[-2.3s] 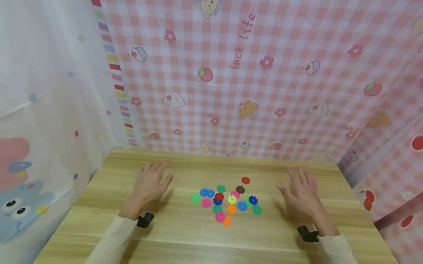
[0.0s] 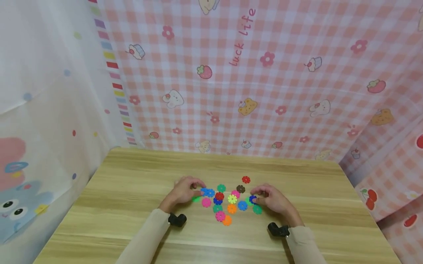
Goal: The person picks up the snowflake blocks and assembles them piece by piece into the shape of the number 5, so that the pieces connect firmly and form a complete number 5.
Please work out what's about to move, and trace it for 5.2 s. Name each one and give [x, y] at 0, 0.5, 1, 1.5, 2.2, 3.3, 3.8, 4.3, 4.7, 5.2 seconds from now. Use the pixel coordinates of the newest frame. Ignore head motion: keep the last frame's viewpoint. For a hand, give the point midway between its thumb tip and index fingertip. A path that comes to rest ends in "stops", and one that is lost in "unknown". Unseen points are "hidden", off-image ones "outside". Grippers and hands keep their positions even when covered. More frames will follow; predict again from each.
light blue snowflake block: [205, 191] [204, 190] [202, 188] [205, 185] [216, 183] [223, 183] [224, 186] [225, 188] stops
dark blue snowflake block: [253, 199] [253, 199] [255, 199] [256, 196] [248, 185] [234, 184] [232, 186] [233, 188] [232, 189] [230, 191]
left hand: [204, 188] [204, 187] [201, 184] [204, 181] [215, 179] [221, 178] [222, 180] [223, 183] stops
right hand: [249, 194] [249, 194] [252, 194] [254, 191] [247, 181] [235, 181] [233, 183] [234, 187] [234, 188] [232, 190]

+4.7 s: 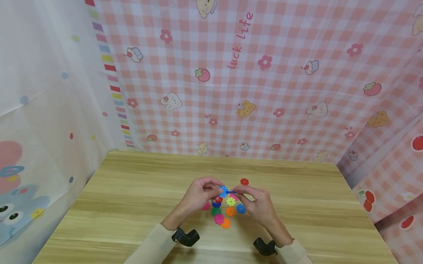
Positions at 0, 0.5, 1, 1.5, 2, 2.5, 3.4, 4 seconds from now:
light blue snowflake block: [223, 191] [222, 193] [223, 194] [222, 192] [222, 190] [218, 188] [214, 193] [214, 193]
dark blue snowflake block: [231, 192] [229, 194] [229, 194] [228, 193] [228, 191] [225, 191] [221, 191] [220, 193]
right hand: [232, 191] [230, 193] [231, 193] [230, 192] [230, 189] [231, 186] [253, 202] [251, 207]

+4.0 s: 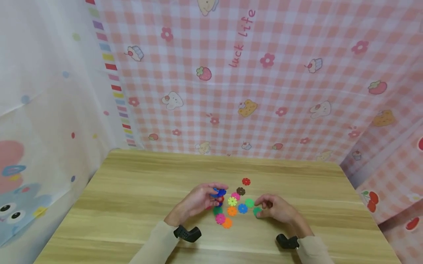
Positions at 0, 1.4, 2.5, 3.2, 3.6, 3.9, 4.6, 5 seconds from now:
dark blue snowflake block: [221, 193] [222, 184] [225, 186] [226, 186] [226, 187] [226, 187] hidden hidden
teal green snowflake block: [258, 211] [257, 205] [241, 186] [235, 186] stops
right hand: [253, 207] [254, 199] [241, 182] [237, 183] [234, 185] stops

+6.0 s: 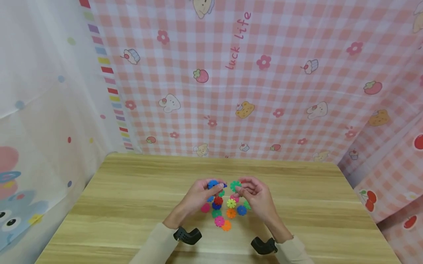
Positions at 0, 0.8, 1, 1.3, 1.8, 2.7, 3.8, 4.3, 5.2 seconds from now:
teal green snowflake block: [235, 186] [233, 186] [234, 184] [234, 185] [232, 185] [225, 187] [220, 186] [220, 187] [217, 185]
right hand: [234, 183] [231, 182] [232, 181] [232, 181] [232, 181] [240, 181] [246, 181] stops

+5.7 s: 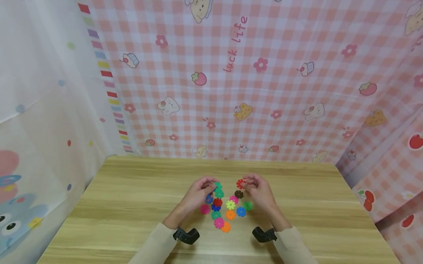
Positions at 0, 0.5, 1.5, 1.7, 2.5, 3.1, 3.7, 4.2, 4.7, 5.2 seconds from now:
dark blue snowflake block: hidden [213, 196] [215, 200] [215, 200] [215, 204] [215, 204] [214, 205] [211, 204] [209, 201] [207, 201]
teal green snowflake block: [217, 187] [222, 186] [225, 189] [225, 192] [226, 196] [225, 195] [223, 196] [220, 193] [218, 191] [216, 192]
red snowflake block: [241, 184] [237, 185] [234, 187] [234, 189] [233, 193] [232, 193] [230, 191] [226, 189] [223, 186] [221, 186]
left hand: [216, 182] [220, 180] [223, 183] [224, 185] [224, 190] [225, 189] [224, 187] [221, 185] [218, 183] [217, 182]
right hand: [242, 181] [237, 180] [236, 182] [234, 184] [233, 193] [233, 188] [240, 184] [250, 193] [253, 196] [246, 203]

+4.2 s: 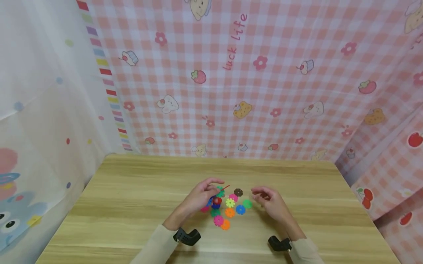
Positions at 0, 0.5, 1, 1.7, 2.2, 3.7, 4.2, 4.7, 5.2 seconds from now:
light green snowflake block: [247, 204] [247, 204] [247, 204] [248, 204] [250, 202] [245, 189] [239, 182] [234, 181] [232, 183]
right hand: [249, 191] [253, 194] [246, 201] [246, 202] [247, 199] [241, 183] [235, 177] [232, 177] [230, 178]

